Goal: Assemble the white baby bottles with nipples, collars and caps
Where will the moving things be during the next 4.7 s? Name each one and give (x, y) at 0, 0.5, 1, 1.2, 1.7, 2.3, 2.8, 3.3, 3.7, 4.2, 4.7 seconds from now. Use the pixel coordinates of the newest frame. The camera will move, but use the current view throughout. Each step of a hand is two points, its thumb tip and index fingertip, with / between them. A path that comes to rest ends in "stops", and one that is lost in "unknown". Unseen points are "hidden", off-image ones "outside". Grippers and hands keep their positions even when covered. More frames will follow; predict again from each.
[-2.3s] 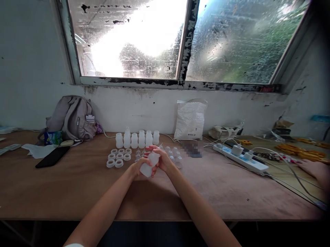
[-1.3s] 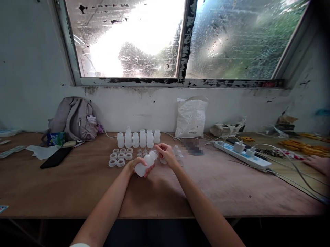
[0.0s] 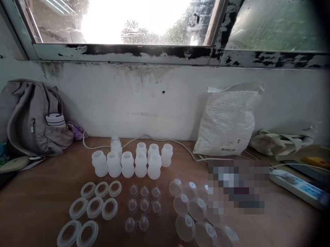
white baby bottle: hidden hidden hidden outside outside outside outside (123, 190) (125, 140) (127, 152) (127, 149)
white screw collar: hidden hidden outside outside outside (161, 238) outside outside stops
clear silicone nipple: hidden hidden outside (159, 246) (167, 246) (170, 237) outside outside stops

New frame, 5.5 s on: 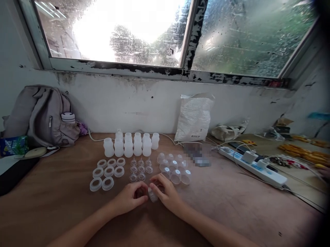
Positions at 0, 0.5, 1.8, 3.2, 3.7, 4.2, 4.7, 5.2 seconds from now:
white screw collar: (153, 194) (147, 194) (146, 194) (129, 192) (119, 182) stops
clear silicone nipple: (151, 191) (149, 194) (149, 193) (150, 181) (150, 179) stops
clear dome cap: (119, 130) (119, 130) (119, 130) (119, 130) (119, 130) (119, 130) (119, 130) (118, 123)
white screw collar: (119, 133) (119, 133) (119, 133) (119, 133) (119, 133) (119, 133) (119, 133) (128, 137)
left hand: (147, 198)/(150, 194) (146, 199)/(149, 187) (148, 203)/(148, 186) (128, 199)/(131, 195) (118, 187)/(121, 181) (119, 185)/(122, 177) (117, 139)/(114, 137) (122, 122)/(117, 122)
right hand: (152, 185)/(151, 184) (150, 190)/(149, 184) (151, 196)/(150, 192) (153, 185)/(148, 179) (155, 182)/(149, 177) (153, 179)/(149, 174) (154, 181)/(153, 167) (155, 184)/(153, 173)

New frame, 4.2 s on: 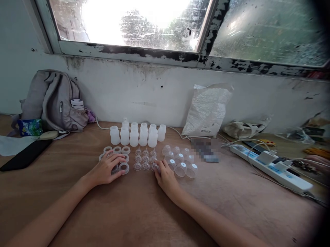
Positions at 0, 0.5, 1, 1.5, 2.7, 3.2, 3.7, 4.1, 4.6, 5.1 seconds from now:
white baby bottle: (125, 126) (125, 126) (126, 120) (157, 154) (150, 153) (135, 172) (138, 172) (138, 172) (138, 173) (145, 173)
clear dome cap: (125, 120) (125, 120) (124, 110) (155, 124) (141, 129) (127, 118) (147, 121) (161, 149) (168, 178) (173, 178)
white screw collar: (125, 123) (125, 123) (135, 126) (152, 133) (144, 136) (135, 163) (138, 162) (138, 162) (138, 161) (145, 161)
clear silicone nipple: hidden hidden hidden hidden (142, 130) (134, 160) (138, 158) (137, 157) (137, 157) (145, 156)
left hand: (123, 171)/(127, 163) (122, 127)/(120, 125) (129, 109)/(124, 109) (158, 115)/(160, 122) (146, 120)/(144, 119) (132, 108)/(130, 109) (152, 127)/(150, 118) (164, 158)/(165, 131) (138, 159)/(137, 158) (145, 156)/(142, 161)
right hand: (157, 169)/(154, 164) (158, 170)/(158, 157) (159, 173)/(158, 162) (153, 150)/(148, 143) (143, 156)/(141, 156) (133, 185)/(132, 167) (154, 145)/(148, 134) (163, 149)/(160, 148) (174, 176)/(167, 172) (152, 181)/(145, 162)

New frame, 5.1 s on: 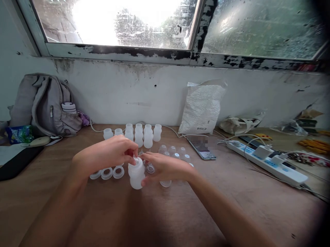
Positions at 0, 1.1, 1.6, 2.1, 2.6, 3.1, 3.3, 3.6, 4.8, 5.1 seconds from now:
white baby bottle: (137, 177) (147, 176) (149, 165) (147, 155) (145, 149) (147, 139) (154, 133) (167, 123) (153, 137) (151, 137)
white screw collar: (136, 165) (141, 143) (139, 142) (135, 134) (131, 133) (133, 134) (137, 135) (144, 146) (138, 183) (138, 183)
clear silicone nipple: (135, 160) (139, 138) (136, 136) (130, 126) (125, 127) hidden hidden hidden (138, 180) (138, 180)
left hand: (135, 159)/(133, 165) (153, 150)/(154, 146) (155, 139)/(156, 141) (146, 128)/(146, 124) (141, 126)/(137, 125) (141, 125)/(137, 124) (142, 125)/(143, 129) (155, 153)/(152, 151) (150, 133)/(145, 132) (148, 132)/(143, 137)
right hand: (144, 185)/(138, 165) (143, 183)/(136, 181) (145, 171)/(139, 166) (151, 135)/(134, 158) (148, 137)/(137, 152) (146, 146)/(147, 136) (158, 138)/(159, 129) (163, 128)/(171, 121) (153, 141)/(155, 132) (151, 143)/(154, 134)

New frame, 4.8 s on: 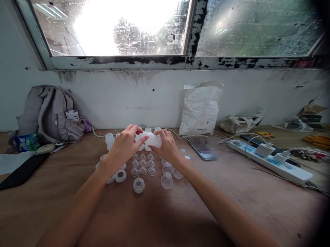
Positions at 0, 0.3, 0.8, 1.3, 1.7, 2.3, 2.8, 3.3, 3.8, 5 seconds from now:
white baby bottle: (152, 140) (150, 140) (123, 114) (120, 133) stops
white screw collar: (139, 185) (139, 185) (139, 185) (139, 185) (139, 185) (135, 191) (138, 192) (137, 196) (132, 192) (96, 198)
clear silicone nipple: (139, 183) (139, 183) (139, 183) (139, 183) (139, 183) (137, 188) (142, 191) (141, 194) (141, 186) (134, 183)
left hand: (148, 136)/(144, 136) (146, 136)/(142, 141) (115, 109)/(115, 109) (121, 129)/(119, 129) (125, 130)/(121, 131) (135, 174)/(139, 172) (141, 202)/(143, 185) (140, 205)/(139, 192) (134, 197)/(134, 190) (118, 179)/(118, 173)
right hand: (152, 144)/(154, 136) (151, 146)/(153, 137) (157, 137)/(157, 128) (162, 136)/(158, 131) (155, 143)/(151, 141) (136, 196)/(136, 189) (145, 191)/(145, 192) (148, 197)/(143, 192) (145, 192)/(143, 182) (155, 192)/(153, 191)

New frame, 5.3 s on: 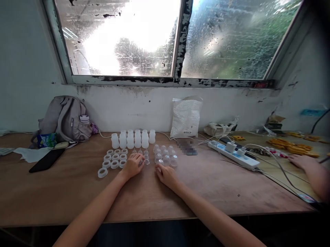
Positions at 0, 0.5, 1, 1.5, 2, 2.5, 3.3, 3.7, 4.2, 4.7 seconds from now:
white screw collar: (123, 164) (123, 164) (123, 164) (123, 164) (123, 163) (127, 169) (132, 168) (133, 168) (135, 165) (135, 162)
left hand: (143, 160)/(145, 159) (136, 158)/(138, 158) (128, 153)/(131, 152) (118, 145)/(119, 142) (126, 163)/(124, 161) (131, 172)/(128, 171) (137, 174)/(137, 164) (136, 166)/(136, 165) (134, 159)/(134, 162) (133, 156)/(135, 159)
right hand: (157, 169)/(155, 168) (156, 167)/(154, 168) (155, 168)/(153, 169) (152, 175)/(150, 175) (149, 174)/(146, 175) (134, 168)/(136, 165) (141, 167)/(137, 165) (140, 167)/(137, 165) (136, 166)/(136, 165) (135, 163)/(137, 163)

